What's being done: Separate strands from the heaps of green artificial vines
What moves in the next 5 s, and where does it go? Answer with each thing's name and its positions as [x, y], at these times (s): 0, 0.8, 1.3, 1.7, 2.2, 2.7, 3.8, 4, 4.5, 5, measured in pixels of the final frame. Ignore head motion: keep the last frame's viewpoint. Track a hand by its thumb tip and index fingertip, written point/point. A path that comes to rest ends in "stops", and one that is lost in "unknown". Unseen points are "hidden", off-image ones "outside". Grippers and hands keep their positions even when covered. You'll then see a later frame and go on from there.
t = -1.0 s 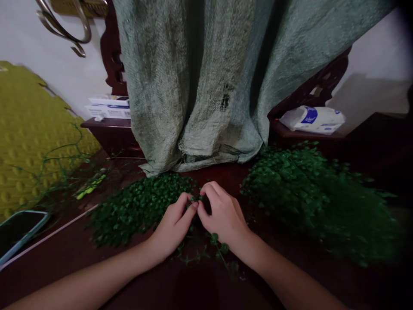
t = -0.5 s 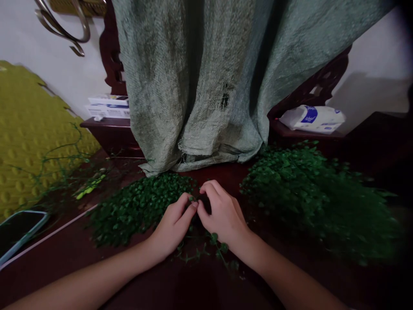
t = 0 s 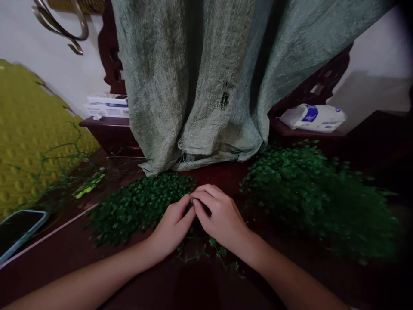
green artificial vine strand: [212, 241] [211, 241] [211, 238] [211, 237] [202, 232] [209, 235] [212, 228] [211, 229] [208, 227] [208, 224]
left hand: [198, 204]/[198, 212] [198, 208]/[203, 209] [200, 207]/[203, 217] [200, 208]/[200, 222] [201, 207]/[200, 223] [202, 206]/[200, 218] [205, 207]/[205, 219] [204, 207]/[204, 220] [204, 206]/[203, 220] [202, 206]/[193, 217]
right hand: [197, 200]/[189, 203] [194, 205]/[202, 208] [194, 201]/[193, 206] [193, 200]/[194, 208] [192, 200]/[200, 212] [195, 209]/[201, 210] [197, 213]/[199, 208] [198, 214]/[199, 209] [202, 217]/[201, 209] [204, 202]/[205, 206]

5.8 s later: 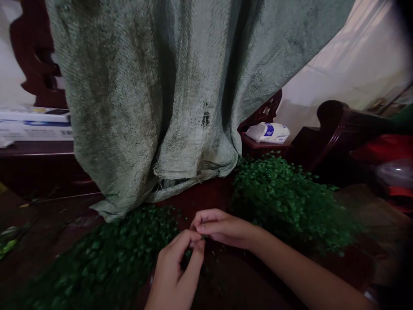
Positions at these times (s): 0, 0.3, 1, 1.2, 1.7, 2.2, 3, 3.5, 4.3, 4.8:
green artificial vine strand: [203, 241] [199, 239] [200, 245] [196, 245] [191, 250] [197, 241] [203, 243] [202, 248] [191, 253] [190, 256]
left hand: [205, 242]/[206, 252] [203, 242]/[205, 243] [205, 245]/[206, 244] [198, 244]/[201, 238] [185, 244]/[193, 229] [200, 237]/[205, 237] [203, 242]/[201, 259] [199, 249]/[198, 266] [202, 247]/[201, 264] [203, 250]/[204, 267]
right hand: [197, 232]/[198, 233] [201, 216]/[202, 219] [224, 214]/[218, 183] [227, 207]/[220, 181] [197, 259]/[186, 248] [204, 237]/[200, 238] [203, 240]/[202, 239] [202, 240]/[200, 243] [194, 241]/[210, 258] [201, 245]/[221, 258]

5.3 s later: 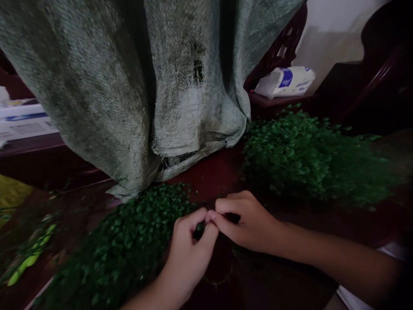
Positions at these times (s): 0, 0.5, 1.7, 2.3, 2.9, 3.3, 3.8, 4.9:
green artificial vine strand: [203, 227] [212, 219] [205, 219] [206, 219] [205, 225] [201, 227] [207, 229] hidden
left hand: [214, 219]/[213, 236] [211, 221]/[207, 239] [215, 217]/[211, 232] [217, 218]/[219, 229] [216, 220]/[221, 222] [212, 225]/[219, 206] [213, 236]/[216, 234] [224, 234]/[238, 228]
right hand: [213, 214]/[230, 228] [217, 211]/[232, 228] [212, 209]/[210, 210] [217, 209]/[215, 215] [210, 221]/[206, 217] [209, 231]/[200, 228] [210, 236]/[219, 236] [213, 251]/[216, 254]

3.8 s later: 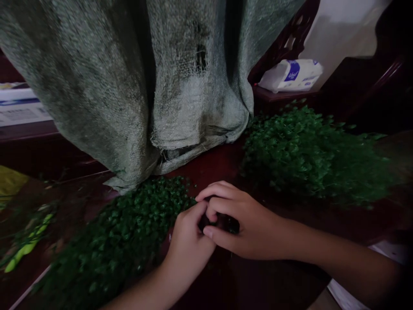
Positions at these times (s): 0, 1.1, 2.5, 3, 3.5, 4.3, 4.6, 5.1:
left hand: [211, 230]/[214, 228] [222, 228]/[236, 223] unknown
right hand: [208, 230]/[217, 229] [211, 244]/[214, 248] [205, 241]/[215, 246] [202, 240]/[213, 247] [201, 244]/[216, 249] [200, 245]/[212, 249] [199, 241]/[211, 245] [199, 231]/[210, 241]

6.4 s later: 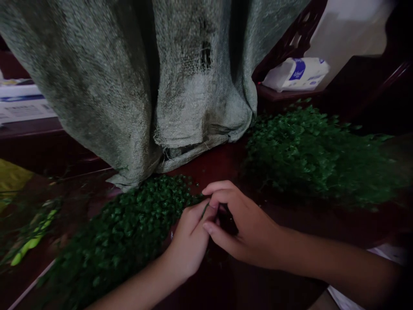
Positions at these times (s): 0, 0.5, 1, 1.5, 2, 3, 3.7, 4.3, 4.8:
green artificial vine strand: [206, 210] [211, 218] [210, 212] [211, 206] [210, 202] [214, 201] [213, 205] [210, 202] [211, 200]
left hand: [217, 202]/[223, 225] [207, 194]/[223, 207] [211, 210]/[217, 200] [207, 207]/[217, 201] [207, 200]/[215, 189] [215, 208]/[217, 203] [217, 220]/[210, 199] [212, 204]/[208, 192] [211, 203]/[209, 192]
right hand: [210, 225]/[208, 212] [238, 197]/[234, 184] [240, 187]/[233, 179] [230, 206]/[223, 213] [216, 201]/[209, 202] [221, 213]/[213, 214] [222, 222]/[227, 232] [218, 196]/[211, 200] [223, 201]/[212, 189]

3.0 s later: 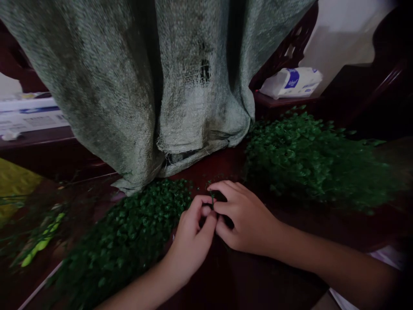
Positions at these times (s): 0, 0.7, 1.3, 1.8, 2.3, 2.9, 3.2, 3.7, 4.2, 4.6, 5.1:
left hand: [215, 211]/[216, 207] [217, 223]/[210, 202] [212, 207]/[208, 196] [211, 206]/[209, 195] [207, 203]/[201, 192] [212, 207]/[208, 195] [212, 212]/[209, 196] [211, 212]/[209, 198] [214, 214]/[211, 200] [214, 217]/[210, 198] [211, 219]/[209, 206]
right hand: [220, 216]/[213, 217] [222, 225]/[227, 235] [218, 200]/[211, 203] [221, 205]/[211, 193] [218, 220]/[208, 211] [218, 215]/[211, 213] [218, 212]/[214, 213] [218, 212]/[212, 214] [219, 212]/[216, 215] [218, 217]/[216, 219] [216, 223]/[212, 223]

